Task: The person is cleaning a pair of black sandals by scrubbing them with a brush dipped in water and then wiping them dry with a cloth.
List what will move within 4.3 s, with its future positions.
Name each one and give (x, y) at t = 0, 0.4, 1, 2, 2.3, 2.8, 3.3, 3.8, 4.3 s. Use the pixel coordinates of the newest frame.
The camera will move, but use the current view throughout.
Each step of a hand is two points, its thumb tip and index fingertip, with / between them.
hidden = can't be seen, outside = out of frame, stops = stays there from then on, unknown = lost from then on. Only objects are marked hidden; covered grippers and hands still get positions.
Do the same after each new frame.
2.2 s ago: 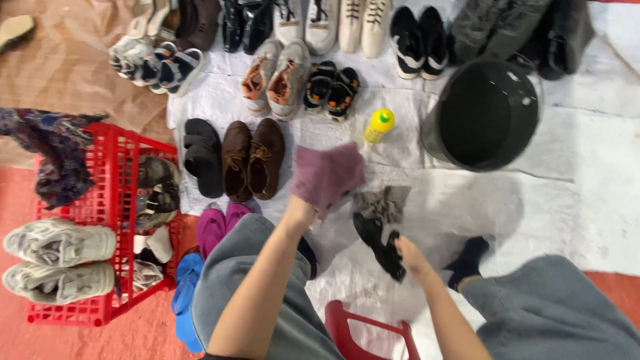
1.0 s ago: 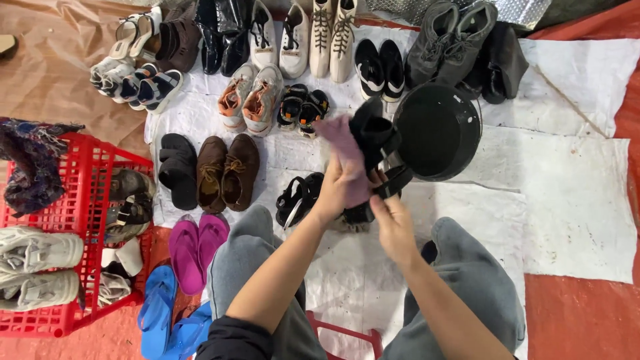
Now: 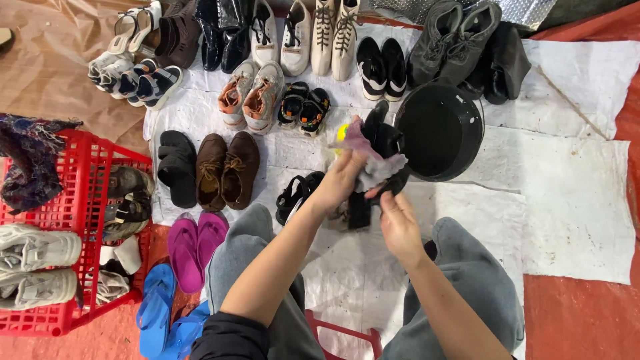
black strappy sandal: (378, 160) (425, 153) (407, 145) (422, 177) (391, 204) (366, 205) (363, 187) (355, 181) (353, 193)
purple and grey cloth: (372, 158) (354, 170) (366, 184) (369, 189) (359, 192) (317, 158) (340, 164) (325, 158) (322, 158)
left hand: (362, 161)/(368, 157) (334, 177)/(342, 166) (360, 184)/(365, 195) (368, 210)/(373, 164) (359, 200)/(362, 179) (341, 171)/(339, 185) (335, 172)/(334, 155) (321, 141)/(325, 126) (332, 141)/(335, 142)
right hand: (389, 194)/(368, 195) (443, 175)/(417, 176) (395, 187)/(375, 182) (494, 172)/(512, 134) (390, 229)/(393, 181) (387, 219)/(384, 188) (353, 215)/(374, 180) (347, 214)/(368, 172) (346, 229)/(364, 181)

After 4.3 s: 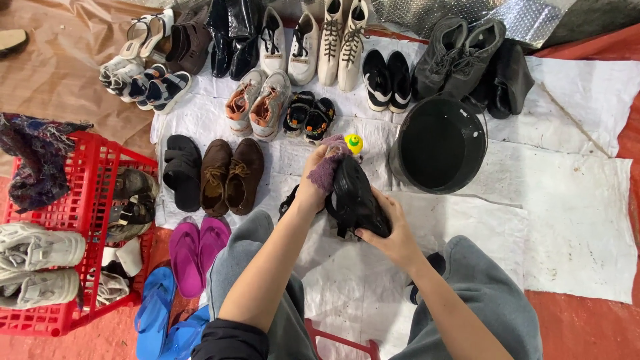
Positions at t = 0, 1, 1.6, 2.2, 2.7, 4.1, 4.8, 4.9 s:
black strappy sandal: (357, 198) (418, 176) (412, 163) (413, 156) (411, 161) (434, 149) (455, 146) (459, 150)
purple and grey cloth: (328, 163) (345, 151) (390, 204) (409, 203) (410, 215) (384, 197) (402, 206) (393, 193)
left hand: (338, 147)/(341, 148) (321, 150)/(342, 149) (397, 239)/(382, 217) (416, 247)/(405, 208) (402, 223)/(376, 226) (426, 231)/(416, 188) (426, 232)/(396, 221) (401, 213)/(409, 194)
right hand: (350, 233)/(368, 187) (461, 190)/(422, 170) (432, 177)/(397, 177) (436, 185)/(401, 170) (451, 187)/(418, 184) (454, 181)/(429, 156) (490, 173)/(431, 170) (480, 173)/(440, 161)

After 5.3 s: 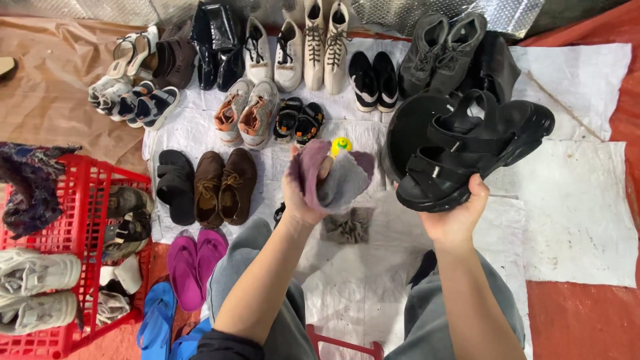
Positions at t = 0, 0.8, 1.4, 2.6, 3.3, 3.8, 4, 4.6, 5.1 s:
black strappy sandal: (470, 150) (454, 151) (442, 155) (394, 198) (440, 168) (434, 168) (426, 170) (443, 164) (523, 188)
purple and grey cloth: (333, 175) (313, 174) (405, 180) (380, 179) (201, 182) (205, 170) (225, 167) (225, 181) (225, 181)
white and purple toothbrush: (295, 222) (295, 222) (295, 222) (295, 222) (295, 222) (295, 222) (295, 222) (302, 208) (354, 187)
left hand: (290, 146)/(309, 150) (291, 147)/(325, 135) (416, 210)/(410, 165) (381, 211)/(400, 180) (161, 177)/(183, 161) (196, 165)/(203, 162) (208, 166)/(210, 161) (299, 228)/(293, 215) (259, 212)/(251, 214)
right hand: (479, 173)/(460, 151) (453, 179)/(443, 158) (435, 179)/(411, 166) (411, 189)/(416, 177) (477, 174)/(467, 171) (461, 183)/(463, 176) (459, 184)/(455, 179) (472, 187)/(473, 179) (549, 211)/(548, 205)

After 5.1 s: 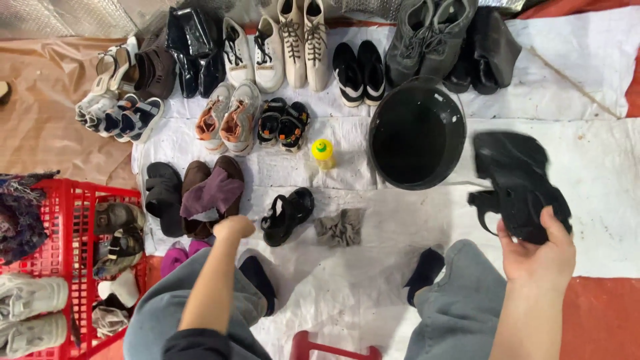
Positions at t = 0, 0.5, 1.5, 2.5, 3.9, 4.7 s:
black strappy sandal: (518, 185) (523, 197) (518, 210) (358, 193) (362, 194) (362, 199)
white and purple toothbrush: (335, 195) (393, 164) (372, 185) (300, 267) (256, 218) (268, 212)
left hand: (247, 227)/(241, 229) (368, 171)/(366, 174) (350, 189)/(346, 192) (318, 234)/(304, 227) (276, 209)/(279, 218) (277, 197)/(278, 187)
right hand: (550, 213)/(550, 203) (552, 224)/(539, 211) (569, 230)/(545, 232) (409, 200)/(403, 207) (390, 220)/(399, 192) (388, 230)/(400, 193)

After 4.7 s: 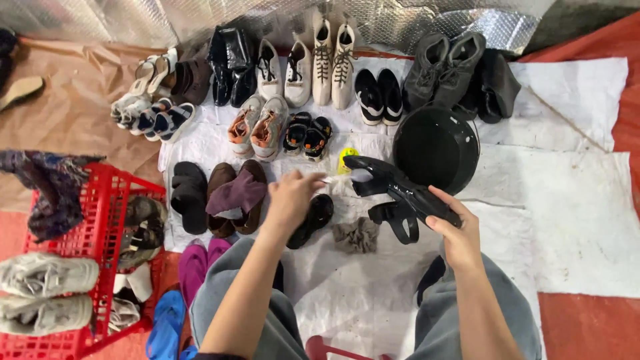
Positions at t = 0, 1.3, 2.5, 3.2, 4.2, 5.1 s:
black strappy sandal: (400, 192) (401, 200) (394, 194) (396, 190) (391, 186) (385, 189)
white and purple toothbrush: (342, 178) (359, 199) (355, 180) (354, 175) (360, 177) (386, 204)
left hand: (324, 184)/(323, 178) (355, 198)/(328, 186) (345, 185)/(323, 193) (344, 184)/(329, 194) (347, 184)/(329, 188) (376, 209)/(353, 207)
right hand: (424, 218)/(433, 190) (429, 223)/(436, 191) (419, 216)/(426, 188) (442, 212)/(434, 196) (426, 206)/(424, 191) (408, 212)/(416, 190)

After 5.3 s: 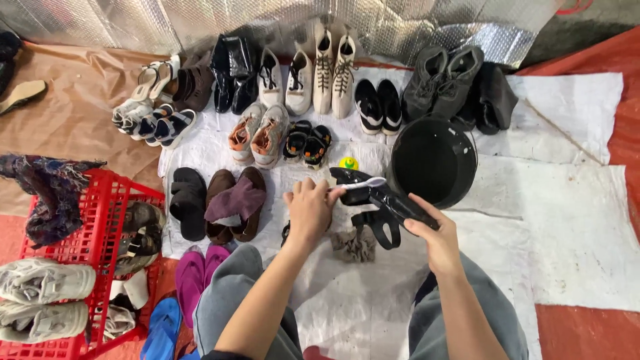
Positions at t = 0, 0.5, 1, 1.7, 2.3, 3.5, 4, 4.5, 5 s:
black strappy sandal: (383, 201) (392, 198) (415, 187) (510, 192) (524, 194) (410, 195) (419, 190) (404, 190) (401, 195)
white and purple toothbrush: (358, 185) (313, 165) (346, 170) (399, 188) (387, 197) (336, 161) (334, 168) (360, 177) (363, 190)
left hand: (346, 193)/(325, 196) (305, 174)/(289, 188) (333, 181)/(319, 197) (385, 190)/(384, 191) (374, 206)/(375, 206) (328, 170)/(320, 183) (322, 174)/(314, 180) (349, 180)/(329, 184) (351, 191)/(330, 189)
right hand: (403, 222)/(413, 197) (422, 218)/(423, 197) (465, 216)/(452, 200) (552, 224)/(524, 231) (558, 217)/(531, 229) (454, 222)/(445, 204) (469, 216)/(456, 202) (443, 215)/(438, 195) (437, 217)/(434, 196)

